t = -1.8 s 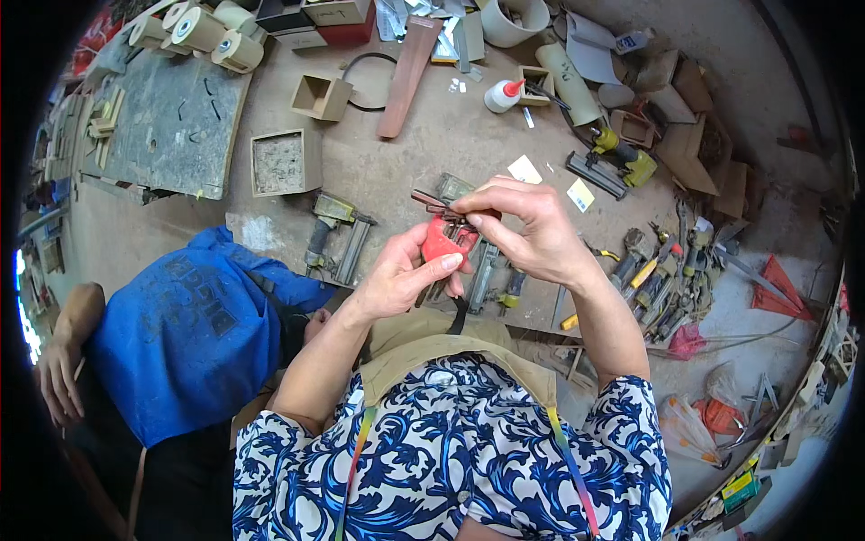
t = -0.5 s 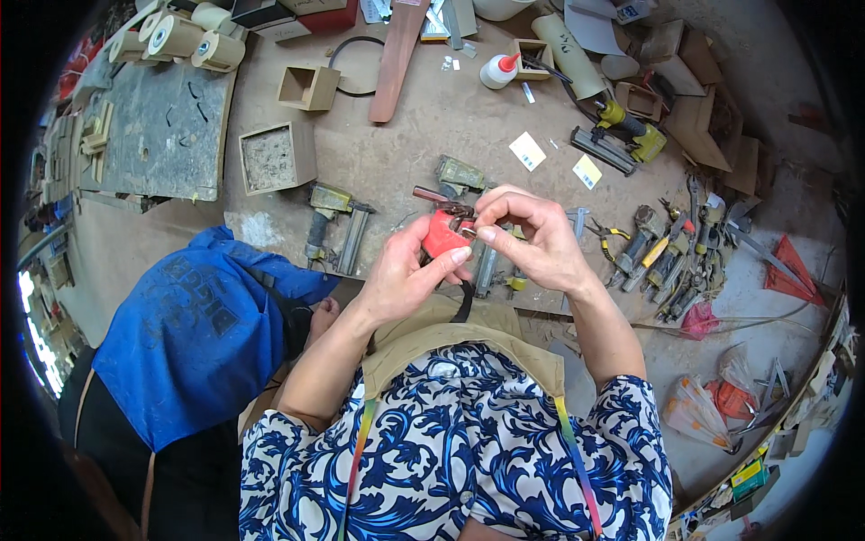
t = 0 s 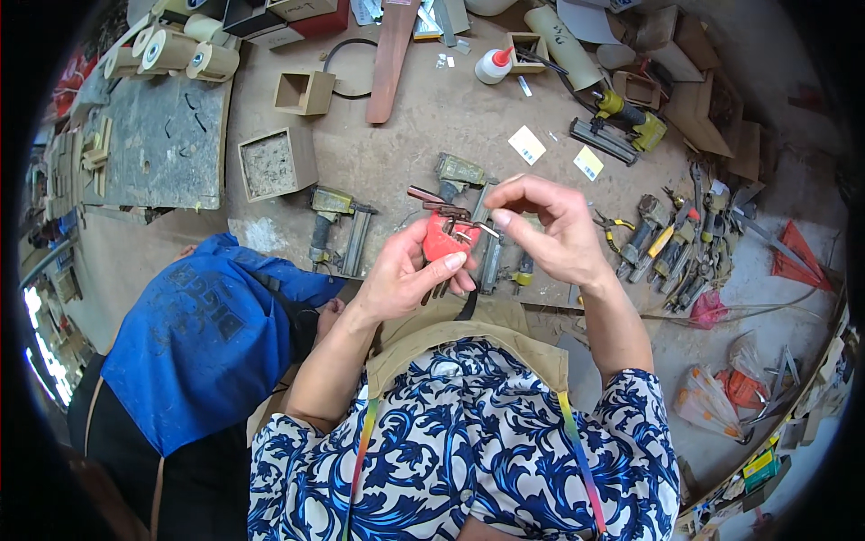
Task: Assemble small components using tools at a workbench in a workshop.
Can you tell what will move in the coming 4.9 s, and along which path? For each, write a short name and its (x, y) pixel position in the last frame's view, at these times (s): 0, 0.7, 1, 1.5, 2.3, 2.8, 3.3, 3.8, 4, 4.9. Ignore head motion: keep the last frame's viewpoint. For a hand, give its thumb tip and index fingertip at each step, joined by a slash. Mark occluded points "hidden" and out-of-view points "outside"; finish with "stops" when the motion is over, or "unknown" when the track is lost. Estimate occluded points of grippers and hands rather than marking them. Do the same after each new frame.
left hand: (466, 256)/(472, 235) (475, 258)/(472, 240) (473, 257)/(471, 239) (482, 255)/(480, 243) (473, 261)/(463, 237) (473, 238)/(454, 218) (482, 246)/(468, 228) (479, 252)/(468, 230) (487, 258)/(479, 238) (482, 259)/(469, 241)
right hand: (504, 220)/(501, 207) (497, 235)/(497, 225) (489, 233)/(491, 222) (483, 231)/(486, 223) (481, 242)/(480, 222) (470, 225)/(482, 215) (492, 229)/(493, 212) (493, 233)/(492, 219) (492, 233)/(492, 222) (494, 236)/(494, 230)

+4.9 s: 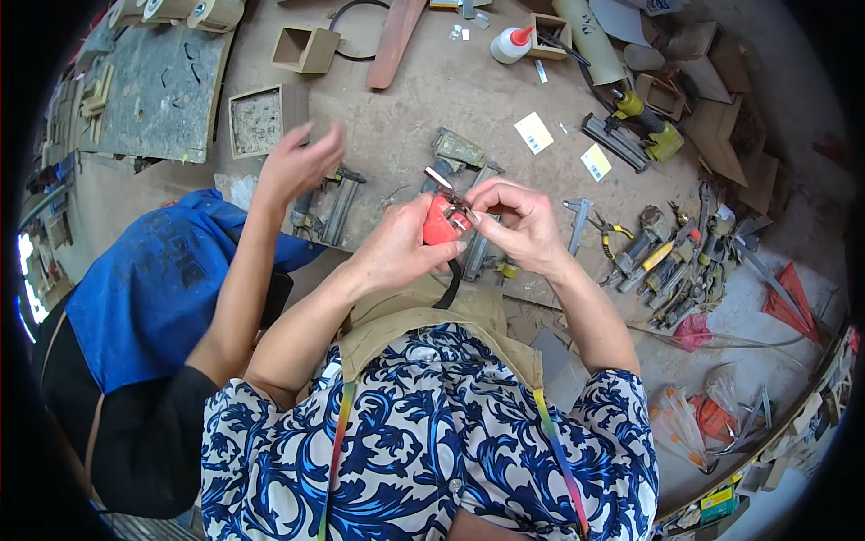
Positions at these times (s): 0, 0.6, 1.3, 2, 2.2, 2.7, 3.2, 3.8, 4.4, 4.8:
hex key set in red holder: (445, 220) (458, 212) (402, 159) (408, 97) stops
small single hex key: (468, 214) (490, 201) (507, 124) (492, 175) (469, 186) (442, 225) (520, 411) (572, 372) (568, 332) (566, 333)
yellow-green pneumatic nail gun: (327, 203) (327, 203) (327, 203) (327, 203) (327, 203) (329, 189) (383, 297) (441, 297) (445, 310) (464, 302)
left hand: (466, 248)/(455, 226) (480, 233)/(460, 222) (432, 163)/(427, 155) (395, 139)/(375, 128) (311, 206)/(298, 197) (330, 210)/(323, 183) (421, 334)/(414, 296) (462, 330)/(464, 299) (458, 330)/(464, 300) (462, 335)/(481, 294)
right hand: (482, 225)/(483, 219) (499, 192)/(501, 201) (524, 119)/(524, 124) (493, 177)/(498, 180) (475, 187)/(479, 186) (462, 225)/(451, 212) (552, 411)/(558, 420) (593, 382)/(599, 386) (587, 345)/(595, 348) (585, 334)/(591, 341)

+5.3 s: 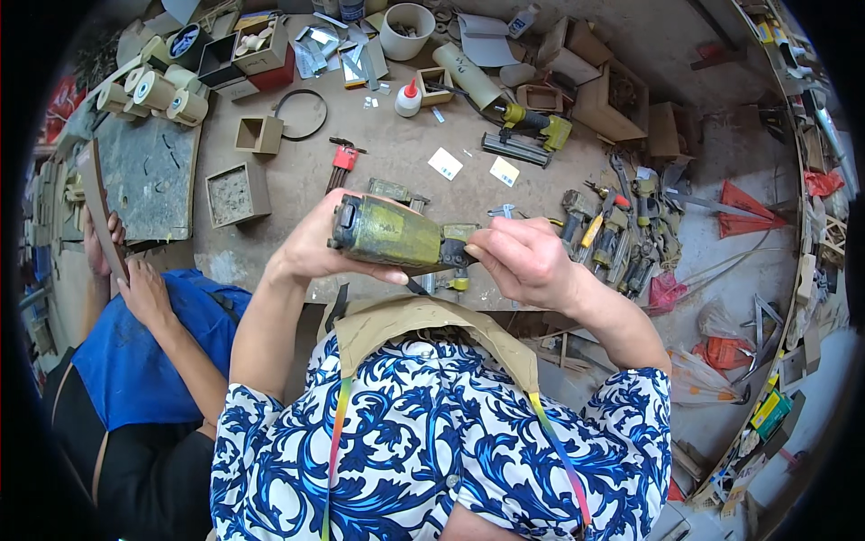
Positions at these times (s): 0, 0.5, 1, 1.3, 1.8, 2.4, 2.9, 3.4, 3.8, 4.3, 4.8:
small single hex key: (465, 245) (451, 236) (434, 225) (445, 222) (453, 216) (447, 233) hidden hidden hidden hidden hidden
yellow-green pneumatic nail gun: (396, 235) (367, 225) (344, 220) (361, 235) (382, 250) (372, 236) (356, 221) (353, 243) (338, 212) (357, 222) (386, 267)
left hand: (404, 281)/(417, 223) (336, 275)/(411, 216) (380, 280)/(368, 201) (401, 280)/(383, 205) (419, 271)/(398, 209) (406, 272)/(395, 210) (339, 281)/(392, 211) (338, 294)/(381, 225) (356, 254)/(345, 185) (379, 273)/(371, 210) (379, 365)/(410, 230)
right hand: (484, 249)/(485, 247) (457, 294)/(470, 282) (460, 230)/(459, 223) (468, 226)/(468, 222) (469, 224)/(476, 224) (471, 227)/(470, 225) (422, 292)/(425, 276) (457, 239)/(475, 201) (425, 243)/(433, 197) (440, 249)/(441, 210) (466, 245)/(453, 210)

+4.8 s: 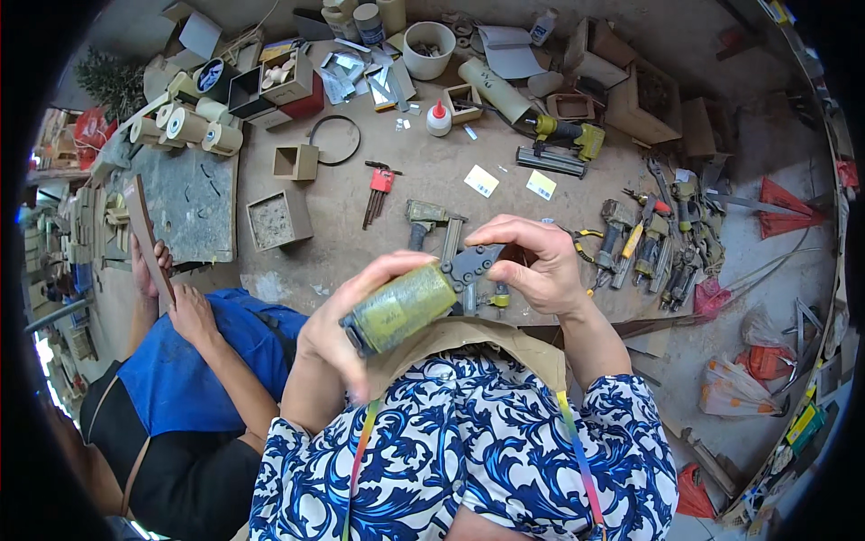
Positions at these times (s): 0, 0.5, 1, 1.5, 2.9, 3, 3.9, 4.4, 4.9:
small single hex key: hidden (507, 267) (505, 279) hidden (460, 272) (463, 270) (469, 247) (465, 249) (461, 251)
yellow-green pneumatic nail gun: (409, 300) (422, 324) (430, 334) (422, 333) (436, 293) (434, 292) (413, 244) (419, 252) (427, 303)
left hand: (405, 388)/(436, 261) (408, 341)/(431, 292) (434, 304)/(448, 309) (442, 286)/(459, 307) (458, 296)/(446, 312) (456, 293)/(445, 308) (458, 269)/(441, 268) (449, 265)/(433, 267) (440, 266)/(447, 289)
right hand: (491, 274)/(479, 238) (476, 287)/(469, 258) (470, 279)/(461, 252) (465, 283)/(452, 257) (476, 274)/(477, 264) (474, 275)/(477, 264) (477, 252)/(486, 249) (485, 236)/(474, 234) (479, 260)/(478, 250)

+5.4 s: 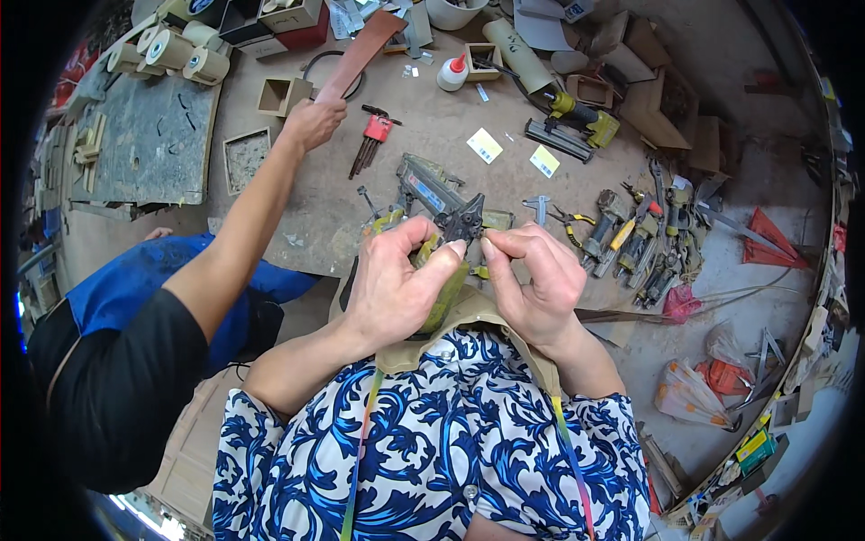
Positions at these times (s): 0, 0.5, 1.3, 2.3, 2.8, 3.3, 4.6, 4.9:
small single hex key: (481, 231) (481, 228) hidden (483, 227) hidden hidden (498, 237) (489, 241)
yellow-green pneumatic nail gun: (438, 253) (425, 215) (432, 231) (428, 295) (438, 297) (442, 297) (428, 291) (439, 279)
left hand: (462, 248)/(449, 261) (467, 239)/(446, 237) (467, 260)/(454, 269) (447, 322)/(463, 276) (455, 325)/(471, 291) (467, 307)/(473, 294) (450, 248)/(462, 275) (452, 249)/(460, 269)
right hand: (493, 245)/(502, 239) (489, 236)/(500, 237) (512, 266)/(497, 244) (488, 235)/(476, 209) (497, 274)/(479, 249) (495, 278)/(476, 254) (523, 244)/(509, 229) (518, 270)/(504, 250)

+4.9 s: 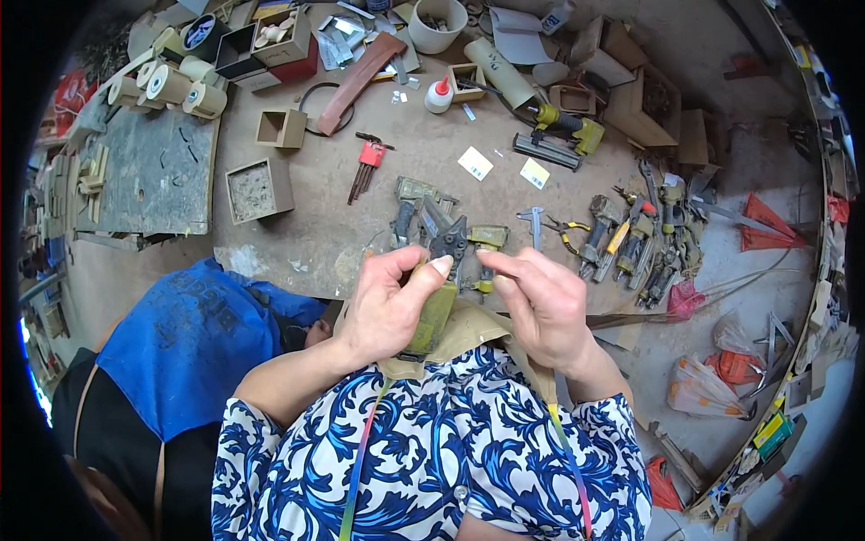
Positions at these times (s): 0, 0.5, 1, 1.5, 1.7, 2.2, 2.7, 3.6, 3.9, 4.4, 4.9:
small single hex key: (480, 252) (491, 258) (468, 259) (482, 263) (481, 272) (473, 238) hidden hidden hidden hidden hidden
yellow-green pneumatic nail gun: (437, 291) (429, 282) (433, 291) (428, 253) (423, 248) (429, 241) (409, 215) (471, 261) (479, 238) (472, 242) (470, 253)
left hand: (447, 262)/(456, 281) (441, 246)/(448, 268) (448, 264)/(449, 284) (457, 293)/(438, 289) (456, 301)/(439, 291) (453, 280)/(441, 276) (468, 260)/(442, 248) (452, 229)/(455, 188) (443, 219)/(435, 197) (413, 257)/(419, 206) (426, 261)/(410, 237)
right hand: (509, 276)/(494, 259) (503, 263)/(491, 245) (487, 267)/(483, 254) (502, 264)/(501, 253) (502, 272)/(498, 257) (488, 238)/(482, 223) (457, 239)/(452, 244) (503, 210)/(504, 228) (530, 206)/(498, 209) (522, 219)/(483, 206) (511, 234)/(479, 222)

